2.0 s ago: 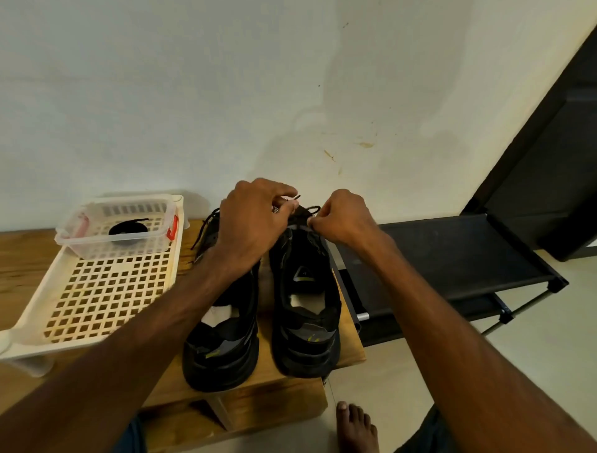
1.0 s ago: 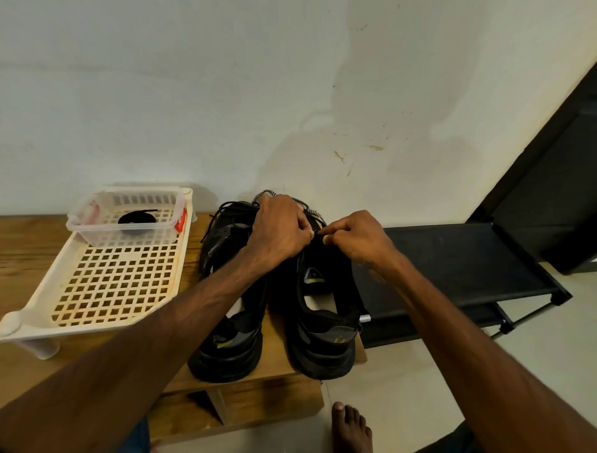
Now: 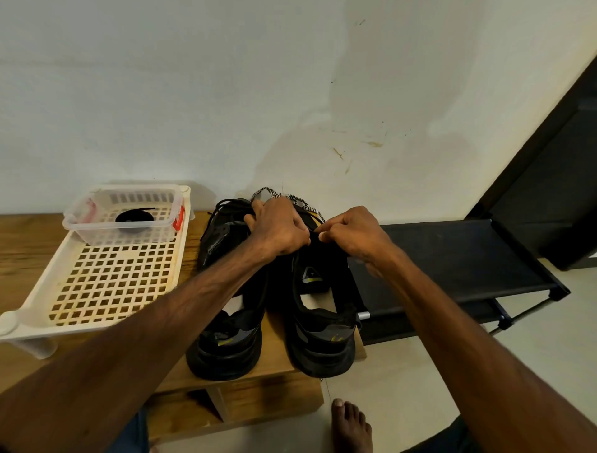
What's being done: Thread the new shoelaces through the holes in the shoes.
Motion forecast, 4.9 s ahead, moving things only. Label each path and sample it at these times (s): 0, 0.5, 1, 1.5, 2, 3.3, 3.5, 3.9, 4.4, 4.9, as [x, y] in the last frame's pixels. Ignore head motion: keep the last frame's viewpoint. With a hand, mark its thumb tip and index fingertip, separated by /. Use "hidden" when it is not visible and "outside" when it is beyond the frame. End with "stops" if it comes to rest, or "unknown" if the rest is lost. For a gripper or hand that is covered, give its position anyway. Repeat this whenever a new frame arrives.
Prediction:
black shoelace: [313, 232] [313, 235] [314, 237] [312, 235] [309, 234] [310, 233] [310, 233] [311, 233] [309, 230] [351, 198]
black sneaker: [318, 295] [312, 295] [311, 296] [305, 295] [305, 295] [311, 294] [310, 295] [311, 295] [301, 295] [301, 297]
left hand: [306, 237]/[304, 232] [299, 229]/[297, 226] [295, 228]/[292, 222] [295, 225]/[294, 222] [298, 228]/[298, 225] [296, 225]/[296, 221] [295, 230]/[292, 221] [299, 230]/[295, 220] [295, 221]/[295, 222] [295, 226]/[292, 216]
right hand: [325, 237]/[315, 233] [319, 239]/[313, 234] [316, 244]/[317, 240] [317, 242]/[318, 239] [316, 245]/[311, 238] [316, 241]/[311, 228] [319, 240]/[311, 229] [314, 239]/[313, 228] [314, 231]/[312, 229] [383, 165]/[380, 163]

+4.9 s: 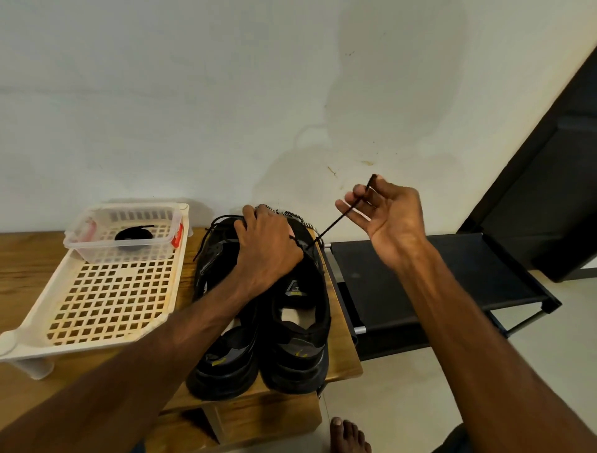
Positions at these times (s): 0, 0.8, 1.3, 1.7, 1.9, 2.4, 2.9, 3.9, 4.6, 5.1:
black shoelace: [342, 216] [351, 218] [302, 217] [350, 194] [373, 187] [389, 193] [338, 247] [314, 241] [327, 276] [273, 141]
left hand: [289, 242]/[287, 233] [263, 213]/[262, 215] [307, 196]/[308, 194] [297, 248]/[292, 222] [293, 248]/[289, 219] [287, 249]/[292, 236] [326, 212]/[330, 189] [310, 201]/[303, 205] [268, 238]/[259, 244] outside/[266, 37]
right hand: [372, 184]/[369, 183] [389, 163]/[388, 178] [318, 243]/[319, 244] [377, 174]/[372, 172] [405, 160]/[403, 156] [430, 143]/[425, 135] [343, 225]/[337, 224] [295, 216]/[291, 205] [304, 233]/[302, 246] [335, 79]/[313, 107]

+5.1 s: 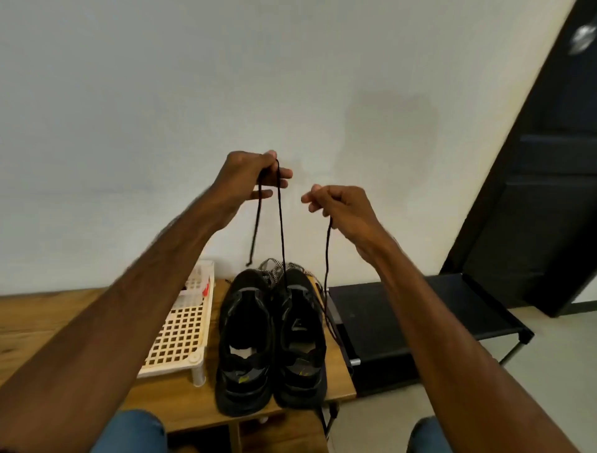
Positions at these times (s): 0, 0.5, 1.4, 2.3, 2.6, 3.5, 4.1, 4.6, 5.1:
black shoelace: [282, 224] [335, 145] [320, 300] [334, 345] [330, 212] [331, 115] [341, 230] [331, 324] [330, 302]
left hand: [273, 153]/[277, 172] outside/[308, 14] [285, 293]/[282, 281] [273, 239]/[278, 243] [293, 119]/[299, 117] outside [320, 46]/[325, 51] [295, 280]/[294, 284] [300, 277]/[297, 281]
right hand: [318, 187]/[306, 201] outside [303, 238]/[302, 238] [295, 286]/[293, 287] [329, 137]/[333, 137] outside [343, 77]/[332, 87] [305, 290]/[308, 293] [319, 273]/[323, 277]

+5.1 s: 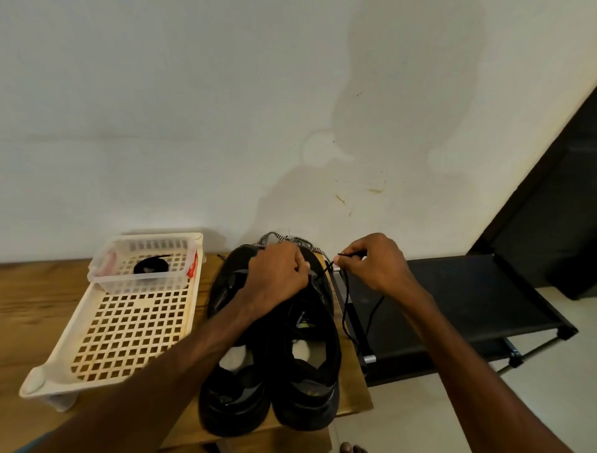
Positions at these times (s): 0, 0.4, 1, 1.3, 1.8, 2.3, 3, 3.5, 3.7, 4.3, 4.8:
black shoelace: [345, 294] [327, 278] [310, 273] [304, 283] [298, 284] [292, 295] [266, 257] [302, 272] [278, 250] [291, 292] [285, 258]
left hand: [308, 261]/[305, 265] [266, 196]/[264, 196] [304, 283]/[290, 272] [292, 283]/[293, 280] [289, 280]/[293, 278] [287, 274]/[289, 278] [200, 191]/[206, 190] [286, 268]/[282, 268] [258, 213]/[266, 219] [289, 271]/[286, 265] [270, 225]/[272, 226]
right hand: [333, 257]/[337, 262] [337, 251]/[323, 253] [313, 267]/[310, 270] [310, 279]/[306, 279] [306, 279]/[301, 283] [301, 280]/[296, 280] [301, 282]/[298, 286] [301, 278]/[310, 256] [314, 291]/[309, 275] [302, 291]/[313, 285] [319, 295]/[323, 274]

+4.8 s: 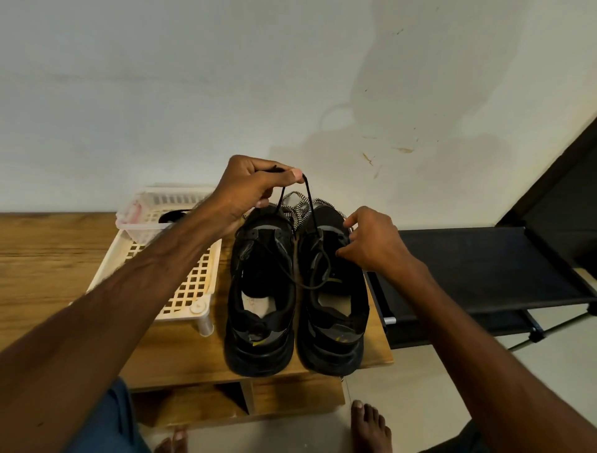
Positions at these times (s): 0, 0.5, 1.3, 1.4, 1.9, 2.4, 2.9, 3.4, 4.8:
black shoelace: [312, 210] [317, 255] [314, 204] [309, 180] [318, 151] [302, 185] [340, 215] [336, 216] [334, 245]
left hand: [298, 174]/[299, 176] [309, 217]/[308, 227] [313, 152]/[315, 176] [306, 127]/[316, 144] [297, 127]/[304, 122] [239, 147]/[243, 170] [335, 212]/[338, 218] [317, 206]/[318, 211] [331, 238]/[330, 236]
right hand: [343, 253]/[348, 232] [340, 252]/[340, 239] [333, 245]/[338, 239] [332, 214]/[333, 213] [336, 164]/[325, 192] [364, 194]/[349, 186] [342, 218]/[347, 219] [359, 226]/[370, 236] [335, 247]/[337, 244]

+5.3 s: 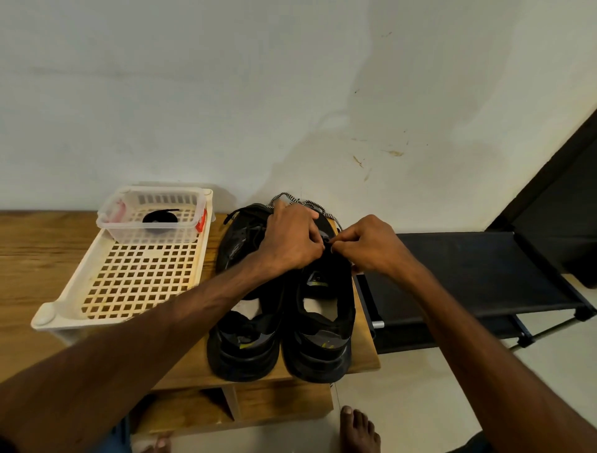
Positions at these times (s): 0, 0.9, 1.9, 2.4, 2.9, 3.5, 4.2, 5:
black shoelace: [329, 241] [326, 237] [340, 217] [317, 214] [360, 212] [344, 224] [345, 233] [320, 226]
left hand: [317, 243]/[322, 243] [318, 243]/[320, 239] [296, 200]/[302, 198] [314, 188]/[306, 188] [302, 227]/[300, 223] [316, 236]/[319, 228] [344, 194]/[355, 219] [286, 191]/[294, 191]
right hand: [336, 244]/[329, 249] [333, 235]/[338, 252] [358, 195]/[348, 204] [330, 247]/[336, 246] [396, 165]/[389, 178] [353, 214]/[351, 220] [356, 189]/[351, 200] [357, 225]/[358, 234]

